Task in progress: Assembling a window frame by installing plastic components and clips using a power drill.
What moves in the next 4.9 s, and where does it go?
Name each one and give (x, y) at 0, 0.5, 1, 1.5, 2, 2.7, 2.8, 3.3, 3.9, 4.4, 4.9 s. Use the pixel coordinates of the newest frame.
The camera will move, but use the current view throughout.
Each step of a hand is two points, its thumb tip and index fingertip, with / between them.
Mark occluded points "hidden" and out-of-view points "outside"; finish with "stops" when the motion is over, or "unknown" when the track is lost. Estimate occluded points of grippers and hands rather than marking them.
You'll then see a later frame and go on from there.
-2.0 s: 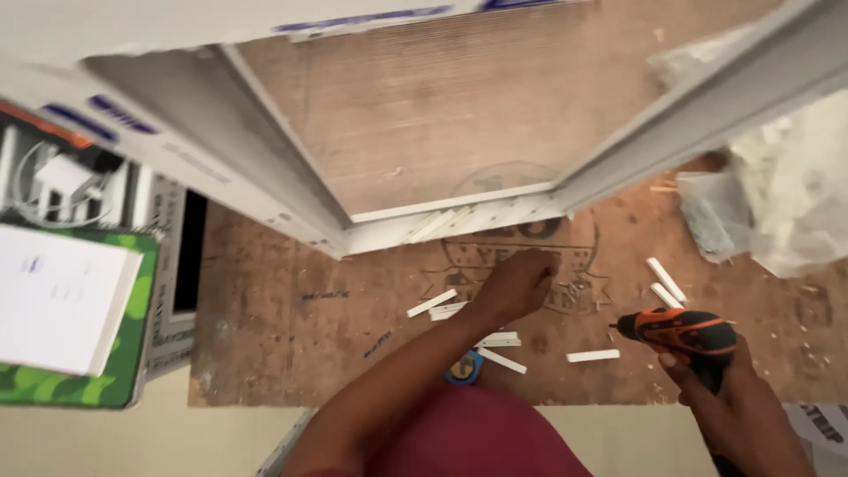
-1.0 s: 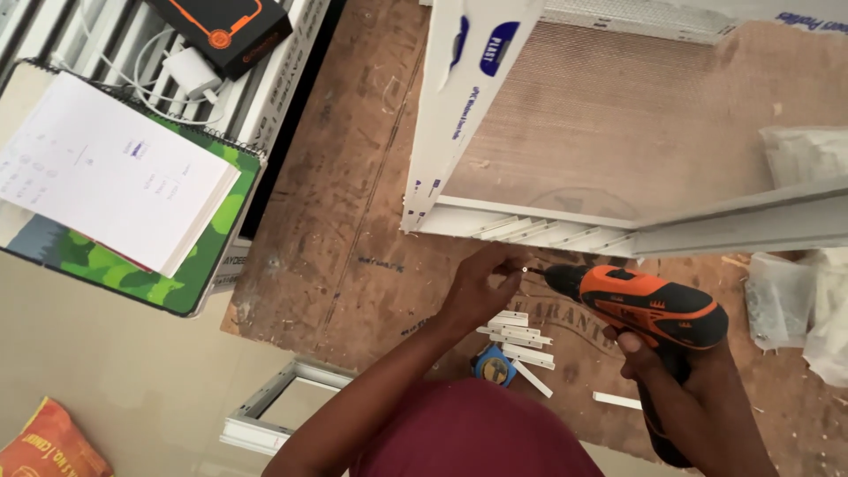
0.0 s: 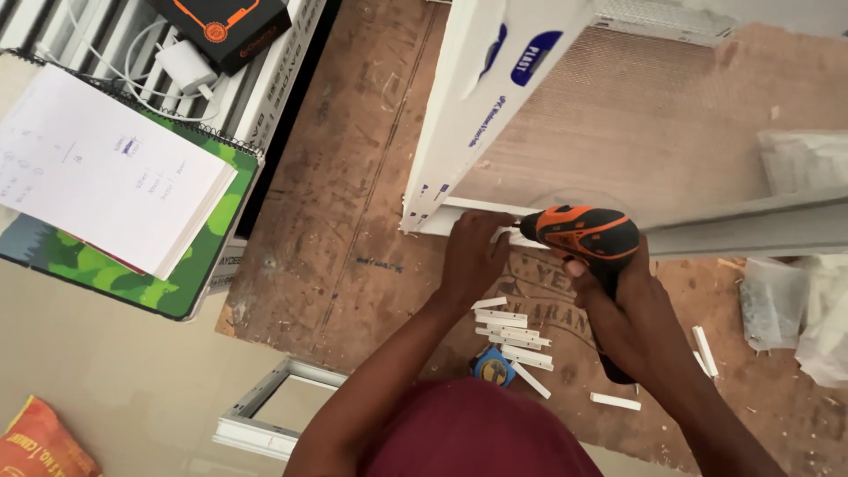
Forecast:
orange and black cordless drill: (588, 241) (580, 230) (569, 227) (565, 220) (556, 222) (554, 219) (552, 218) (636, 254) (740, 355) (681, 355) (682, 359)
white plastic spacer strip: hidden hidden hidden hidden hidden hidden hidden hidden hidden (538, 229) (466, 232)
left hand: (507, 236)/(513, 221) (504, 235)/(506, 216) (501, 235)/(504, 216) (502, 243)/(492, 209) (500, 243)/(493, 214) (500, 242)/(494, 214) (501, 242)/(493, 212) (496, 245)/(496, 216) (503, 251)/(511, 222) (528, 241)/(531, 225) (462, 249)/(461, 231)
right hand: (570, 263)/(600, 241) (566, 253)/(596, 232) (552, 248)/(589, 228) (554, 241)/(590, 221) (548, 245)/(582, 221) (548, 245)/(581, 215) (549, 247)/(581, 214) (624, 294)/(632, 245) (716, 375)/(767, 385) (668, 394)/(697, 363) (664, 393)/(696, 364)

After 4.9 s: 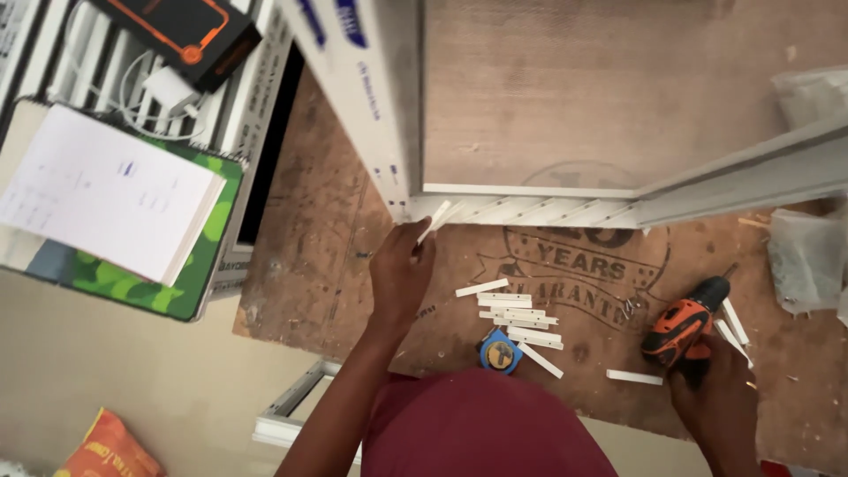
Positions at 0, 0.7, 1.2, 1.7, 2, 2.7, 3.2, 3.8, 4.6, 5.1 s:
white plastic spacer strip: (435, 220) (442, 210) (448, 206) (447, 208) (448, 208) (437, 207) (437, 207) hidden hidden hidden
white plastic clip strip: (482, 288) (482, 288) (482, 288) (482, 288) (482, 288) (476, 282) (446, 262) (414, 215) (420, 209) (421, 207)
left hand: (432, 237)/(429, 219) (429, 230)/(431, 211) (433, 229)/(441, 201) (436, 231)/(429, 204) (429, 229)/(430, 199) (444, 304)/(440, 273) (417, 284)/(416, 273) (382, 240)/(376, 233) (394, 233)/(388, 221) (401, 235)/(390, 220)
right hand: (672, 370)/(703, 336) (665, 368)/(697, 332) (661, 372)/(695, 331) (661, 371)/(695, 333) (667, 368)/(695, 331) (572, 324)/(579, 298) (469, 276)/(460, 257) (425, 222)/(430, 215) (417, 218)/(435, 202) (466, 218)/(488, 198)

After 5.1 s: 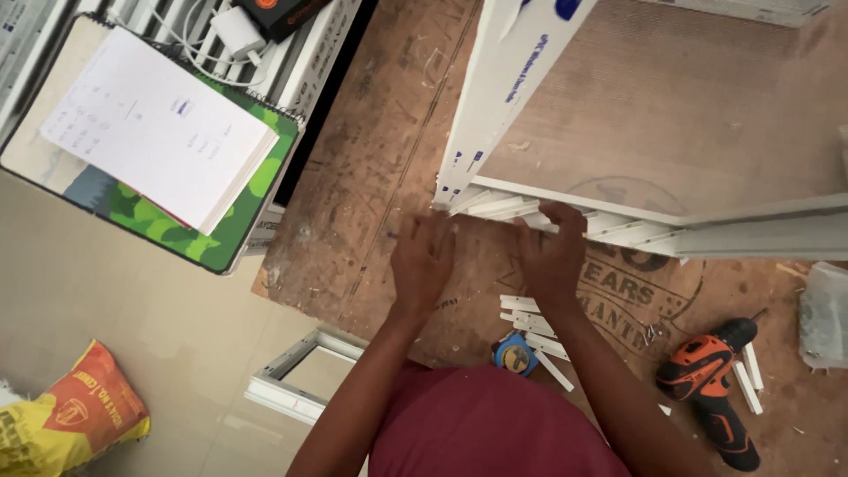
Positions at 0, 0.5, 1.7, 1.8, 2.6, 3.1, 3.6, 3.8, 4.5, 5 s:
left hand: (452, 229)/(444, 212) (472, 228)/(484, 202) (445, 224)/(443, 213) (443, 223)/(442, 212) (449, 224)/(462, 196) (462, 224)/(466, 193) (464, 223)/(472, 194) (463, 232)/(466, 205) (467, 235)/(450, 212) (464, 234)/(450, 214)
right hand: (518, 223)/(545, 207) (528, 224)/(545, 210) (503, 228)/(510, 205) (504, 228)/(510, 204) (505, 226)/(509, 203) (505, 228)/(511, 201) (506, 232)/(497, 197) (504, 232)/(495, 196) (501, 234)/(494, 197) (473, 229)/(465, 199)

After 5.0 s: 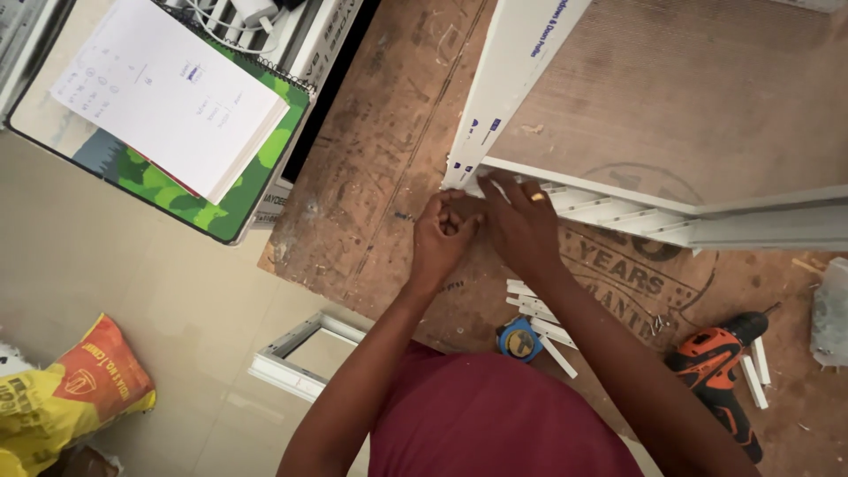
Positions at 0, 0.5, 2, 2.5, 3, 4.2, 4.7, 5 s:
white plastic clip strip: (474, 187) (471, 189) (464, 185) (463, 184) (465, 184) (483, 179) (490, 182) (493, 183)
left hand: (478, 217)/(464, 196) (473, 221)/(461, 194) (466, 222)/(450, 196) (466, 221)/(451, 183) (471, 223)/(454, 183) (473, 225)/(462, 196) (488, 198)/(488, 167) (483, 193)/(491, 166)
right hand: (488, 212)/(482, 180) (486, 202)/(477, 181) (498, 209)/(476, 176) (496, 210)/(474, 177) (491, 210)/(475, 175) (507, 194)/(497, 178) stops

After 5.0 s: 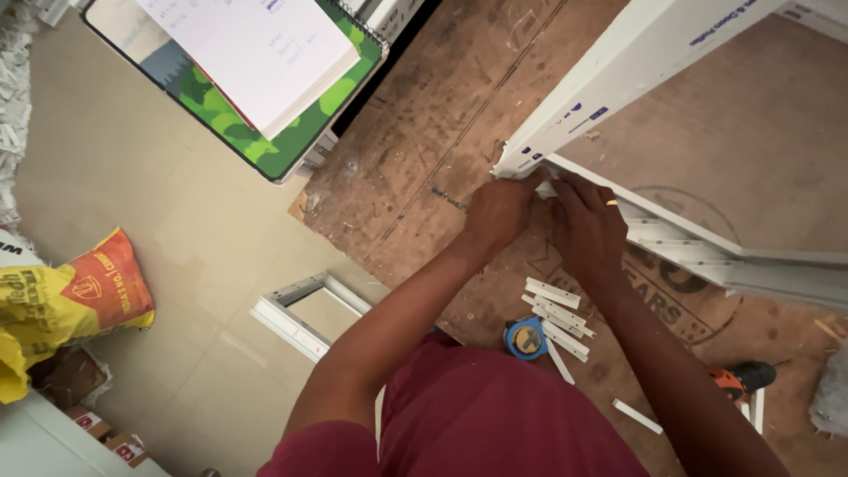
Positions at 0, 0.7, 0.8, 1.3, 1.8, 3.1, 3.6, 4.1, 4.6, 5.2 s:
left hand: (531, 196)/(545, 171) (546, 214)/(548, 170) (546, 209)/(548, 169) (548, 206)/(551, 169) (549, 211)/(549, 168) (557, 216)/(548, 170) stops
right hand: (557, 205)/(556, 181) (559, 203)/(557, 184) (558, 202)/(558, 185) (559, 201)/(558, 185) (559, 202)/(554, 181) (684, 363)/(678, 346) (675, 367)/(676, 350) (802, 376)/(811, 369) (817, 375)/(826, 368) (808, 360)/(805, 358)

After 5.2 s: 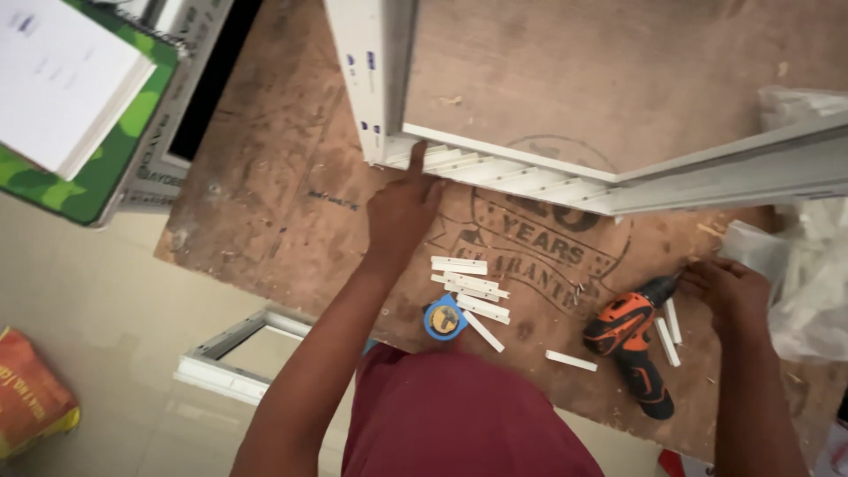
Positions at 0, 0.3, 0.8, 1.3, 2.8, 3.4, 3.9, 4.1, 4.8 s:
orange and black cordless drill: (629, 334) (629, 334) (623, 332) (563, 324) (188, 93) (193, 96) (202, 101) (199, 104) (217, 107)
small metal screw: (686, 265) (691, 267) (696, 264) (580, 235) (374, 135) (375, 136) hidden hidden hidden
right hand: (704, 262)/(703, 261) (695, 269)/(702, 264) (620, 370)/(671, 301) (609, 347)/(653, 327) (443, 154)/(466, 116) (445, 153)/(465, 117) stops

